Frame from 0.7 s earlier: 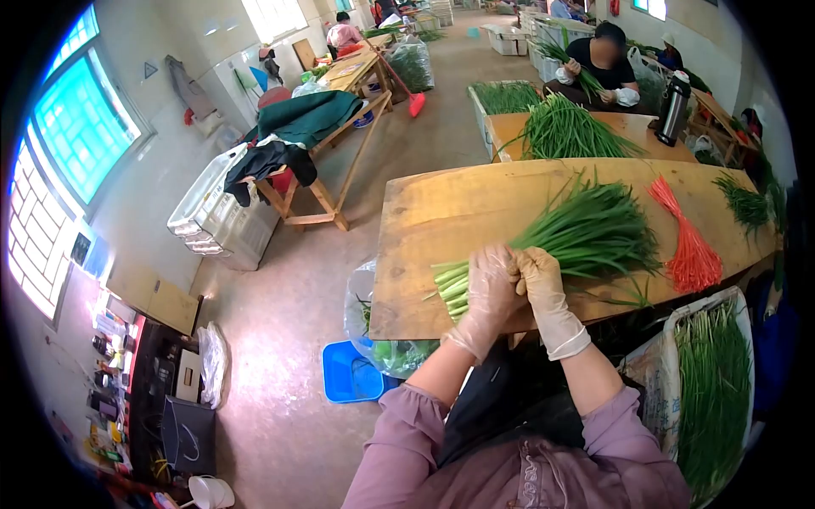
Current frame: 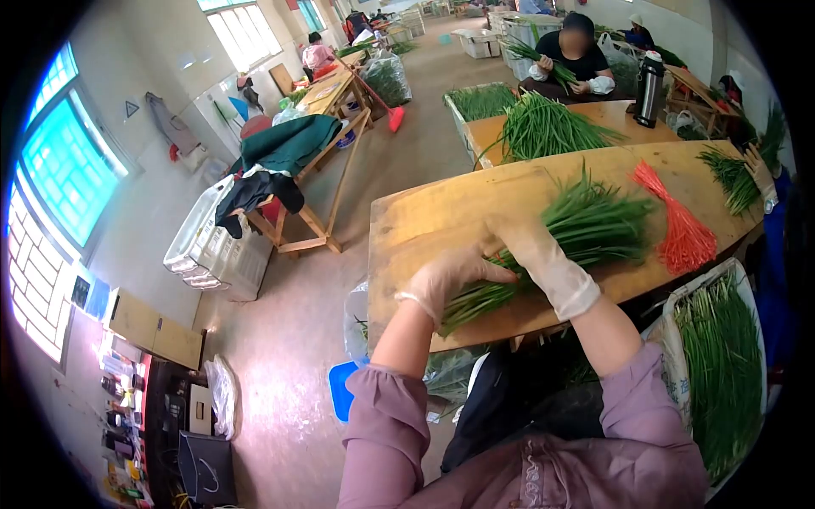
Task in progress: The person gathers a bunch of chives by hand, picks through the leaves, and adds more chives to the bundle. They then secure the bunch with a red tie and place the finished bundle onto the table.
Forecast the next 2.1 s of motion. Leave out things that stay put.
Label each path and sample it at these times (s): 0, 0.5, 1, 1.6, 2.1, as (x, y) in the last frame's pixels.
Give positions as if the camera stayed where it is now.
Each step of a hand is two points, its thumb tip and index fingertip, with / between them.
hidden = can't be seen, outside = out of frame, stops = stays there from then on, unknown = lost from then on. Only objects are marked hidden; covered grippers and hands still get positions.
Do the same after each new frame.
bunch of green chives: (554, 248) (529, 236) (533, 253) stops
single red tie: hidden (471, 243) (484, 265) (499, 254) (499, 257)
left hand: (506, 274)/(492, 253) (501, 285)/(460, 244) (512, 306)/(470, 261) (498, 269)/(483, 249) (504, 268)/(489, 256)
right hand: (483, 207)/(480, 226) (490, 250)/(491, 226) (479, 254)/(478, 224) (493, 234)/(491, 234) (500, 221)/(496, 238)

